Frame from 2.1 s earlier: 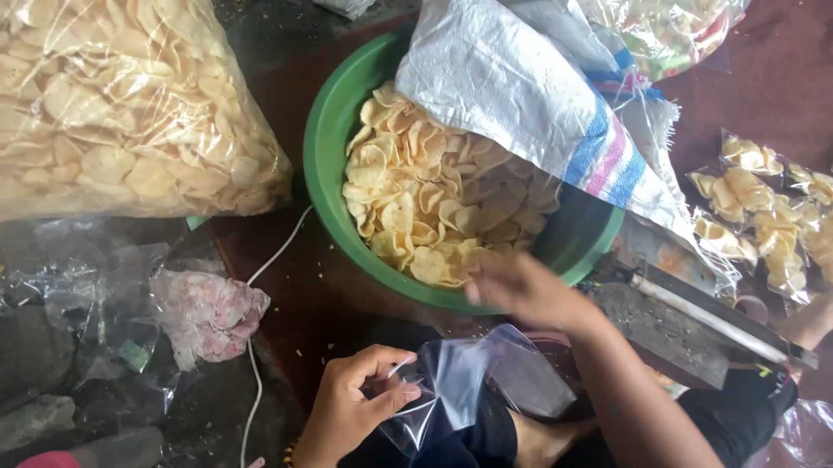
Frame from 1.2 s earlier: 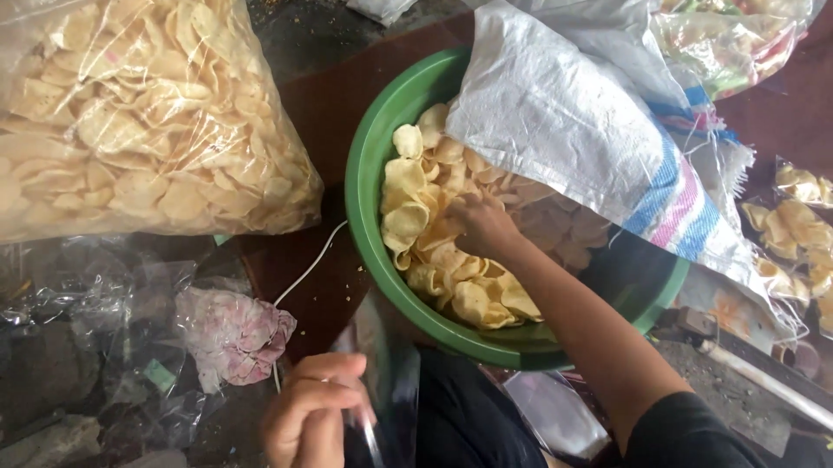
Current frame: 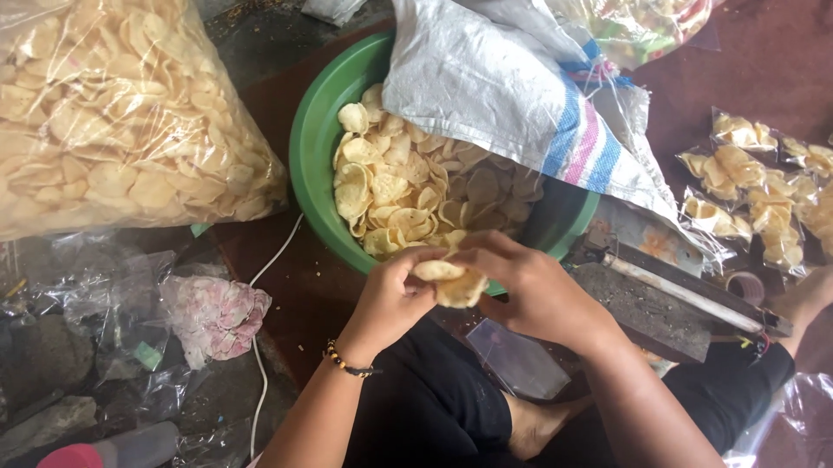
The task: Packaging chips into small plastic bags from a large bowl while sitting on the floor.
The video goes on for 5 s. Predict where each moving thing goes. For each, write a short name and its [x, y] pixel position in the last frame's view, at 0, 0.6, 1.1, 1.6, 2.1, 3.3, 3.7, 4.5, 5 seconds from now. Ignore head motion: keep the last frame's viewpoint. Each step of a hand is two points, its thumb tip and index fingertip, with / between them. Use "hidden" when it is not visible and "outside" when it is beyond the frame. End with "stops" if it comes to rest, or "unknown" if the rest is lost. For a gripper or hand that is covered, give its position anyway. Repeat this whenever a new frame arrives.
small clear plastic bag: [436, 292] [481, 306] [471, 298] [495, 335] [504, 334] [507, 334] [519, 354] [481, 345] [408, 353]
handful of pale yellow chips: [452, 281] [503, 282] [535, 282] [516, 321] [518, 324] [508, 327] [519, 347] [475, 354] [412, 366]
left hand: [436, 287]/[445, 252] [462, 274]/[478, 284] [454, 291]/[473, 270] [466, 311]/[483, 300] [500, 337]/[512, 295] [506, 338]/[521, 296] [498, 344]/[516, 306] [481, 351]/[453, 266] [410, 384]/[412, 319]
right hand: [484, 296]/[452, 258] [520, 307]/[506, 262] [559, 304]/[554, 262] [544, 338]/[510, 310] [541, 344]/[512, 308] [524, 332]/[517, 313] [525, 357]/[498, 331] [489, 363]/[490, 352] [436, 231]/[455, 227]

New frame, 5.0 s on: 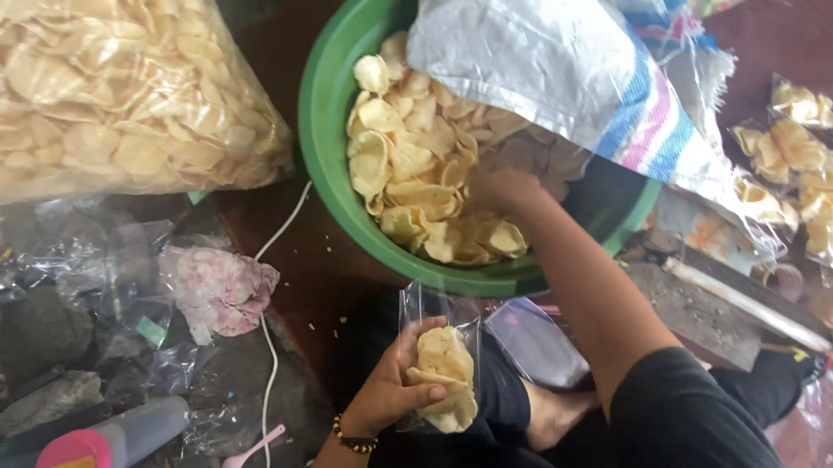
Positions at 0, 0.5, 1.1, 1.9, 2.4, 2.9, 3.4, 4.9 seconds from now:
small clear plastic bag: [440, 361] [427, 316] [531, 356] [599, 422] [588, 383] [597, 378] [581, 359] [667, 339]
handful of pale yellow chips: [444, 377] [427, 332] [517, 362] [592, 451] [585, 433] [599, 415] [577, 382] [659, 366]
few pale yellow chips: hidden [477, 156] [554, 339] [599, 380] [594, 360] [593, 362] [581, 356] [678, 319]
left hand: [442, 399]/[444, 322] [437, 349]/[425, 284] [514, 399]/[512, 336] [578, 407]/[589, 342] [583, 332]/[589, 301] [572, 319]/[573, 296] [564, 336]/[566, 310] [669, 271]/[663, 274]
right hand: [466, 214]/[487, 209] [493, 174]/[488, 153] [582, 354]/[572, 370] [630, 391]/[625, 379] [647, 333]/[629, 308] [651, 335]/[643, 324] [633, 344]/[630, 342] [744, 310]/[734, 311]

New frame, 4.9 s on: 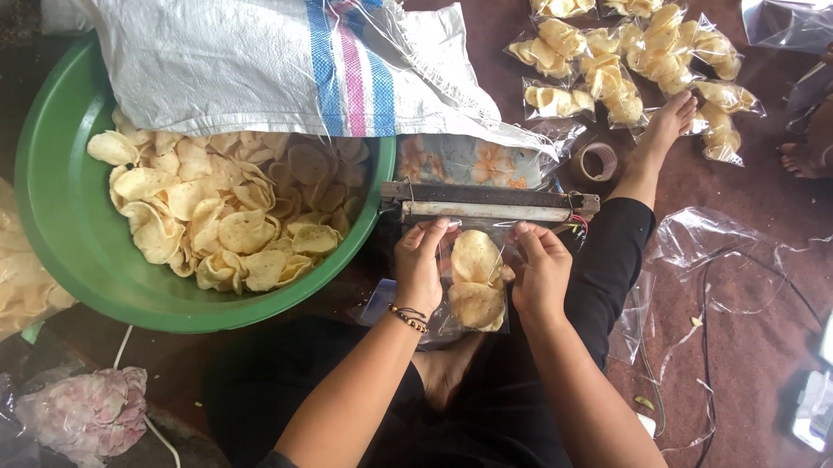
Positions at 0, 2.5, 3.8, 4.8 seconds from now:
small clear plastic bag: [474, 278] outside hidden hidden
small clear plastic bag: hidden hidden [411, 317] [284, 397]
left hand: [443, 219]/[447, 223] outside [369, 309]/[361, 282] [266, 410]/[251, 391]
right hand: [521, 223]/[517, 227] outside/[473, 464] [461, 341]/[449, 323] [282, 349]/[279, 332]

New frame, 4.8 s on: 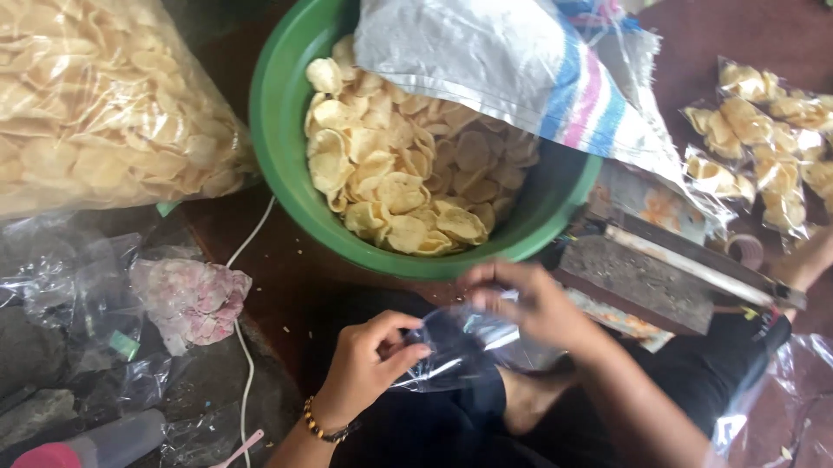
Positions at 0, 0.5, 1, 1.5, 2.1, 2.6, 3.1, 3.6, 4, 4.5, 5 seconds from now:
small clear plastic bag: [453, 348] [393, 360] [379, 351] [335, 317] [427, 231] [435, 242] [444, 254] [452, 264] [457, 263] [454, 271] [330, 245]
handful of pale yellow chips: hidden hidden hidden [423, 169] [447, 185] [443, 226] [459, 236] [471, 256] [468, 252] [450, 261] [325, 239]
left hand: [427, 353]/[419, 330] [343, 368]/[347, 341] [329, 355]/[333, 347] [280, 286]/[290, 301] [428, 222]/[441, 199] [432, 243]/[442, 202] [447, 252]/[454, 213] [441, 250]/[458, 224] [455, 252]/[461, 218] [445, 273]/[468, 236] [291, 271]/[300, 239]
right hand: [472, 305]/[462, 288] [397, 183]/[407, 168] [415, 177]/[423, 135] [448, 166]/[442, 121] [442, 224]/[465, 163] [455, 237]/[452, 222] [475, 243]/[472, 230] [494, 272]/[483, 260] [489, 269]/[480, 257] [457, 260]/[458, 256] [434, 251]/[425, 206]

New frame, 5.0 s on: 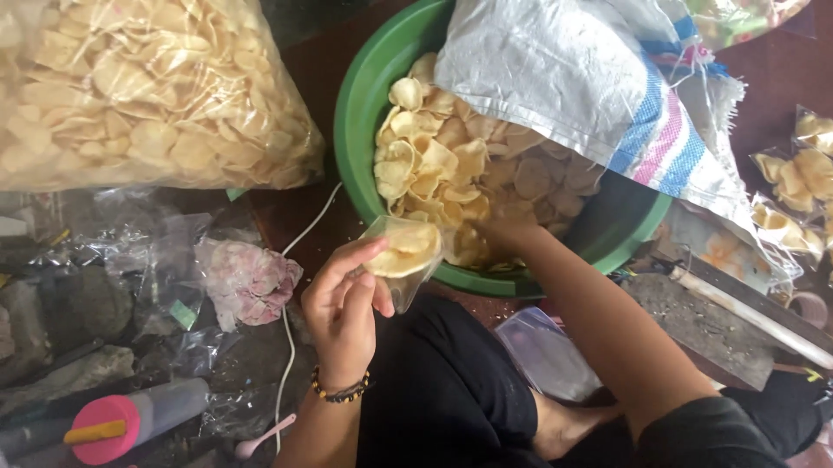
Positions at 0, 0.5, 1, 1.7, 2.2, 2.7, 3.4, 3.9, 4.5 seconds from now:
small clear plastic bag: [406, 255] [430, 251] [452, 231] [493, 248] [525, 247] [537, 305] [472, 338] [442, 305] [454, 395]
handful of pale yellow chips: [402, 248] [423, 244] [446, 225] [494, 243] [526, 256] [536, 339] [475, 354] [448, 326] [453, 410]
small stack of pale yellow chips: hidden hidden hidden [525, 240] [527, 239] [544, 265] [468, 326] [441, 284] [457, 375]
left hand: [368, 275]/[380, 246] [391, 272]/[400, 241] [422, 252]/[436, 216] [492, 250]/[506, 213] [497, 249]/[515, 209] [531, 319]/[522, 285] [479, 345]/[484, 300] [426, 287]/[442, 272] [447, 375]/[470, 357]
right hand: [476, 267]/[471, 222] [470, 266]/[465, 248] [484, 234]/[479, 220] [513, 256]/[501, 215] [526, 271]/[538, 224] [566, 265]/[572, 230] [518, 228]/[502, 223] [458, 264]/[450, 263] [484, 245]/[496, 231]

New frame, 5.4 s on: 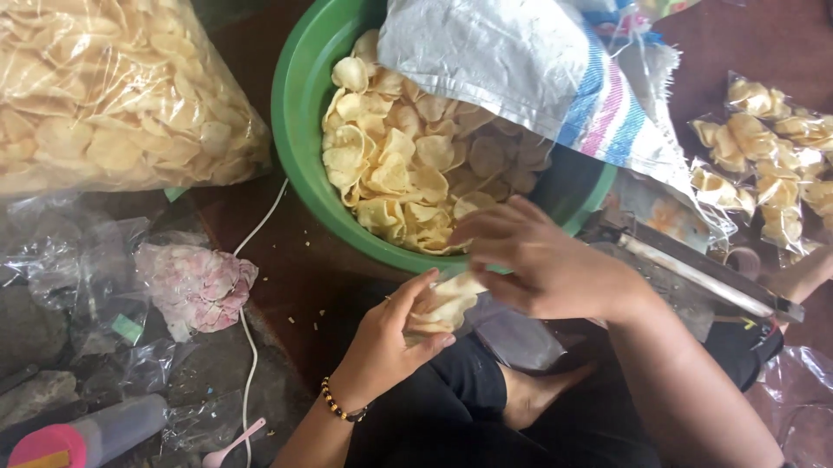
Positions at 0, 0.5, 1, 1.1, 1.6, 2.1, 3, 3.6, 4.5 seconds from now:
small clear plastic bag: [440, 309] [498, 355] [501, 353] [489, 365] [440, 384] [420, 355] [421, 341] [426, 311] [563, 378]
handful of pale yellow chips: [436, 319] [490, 365] [500, 377] [485, 388] [435, 404] [416, 371] [417, 358] [430, 321] [564, 403]
left hand: [450, 343]/[436, 273] [496, 353]/[500, 293] [496, 314]/[516, 293] [482, 341]/[501, 337] [425, 422]/[446, 354] [411, 387]/[426, 323] [414, 375]/[426, 311] [448, 346]/[433, 275] [576, 372]/[587, 346]
right hand: [482, 282]/[483, 285] [540, 317]/[503, 305] [516, 306]/[506, 293] [524, 292]/[522, 285] [456, 215]/[453, 216] [459, 198]/[461, 195] [452, 214]/[435, 217] [448, 279]/[434, 276] [605, 365]/[601, 354]

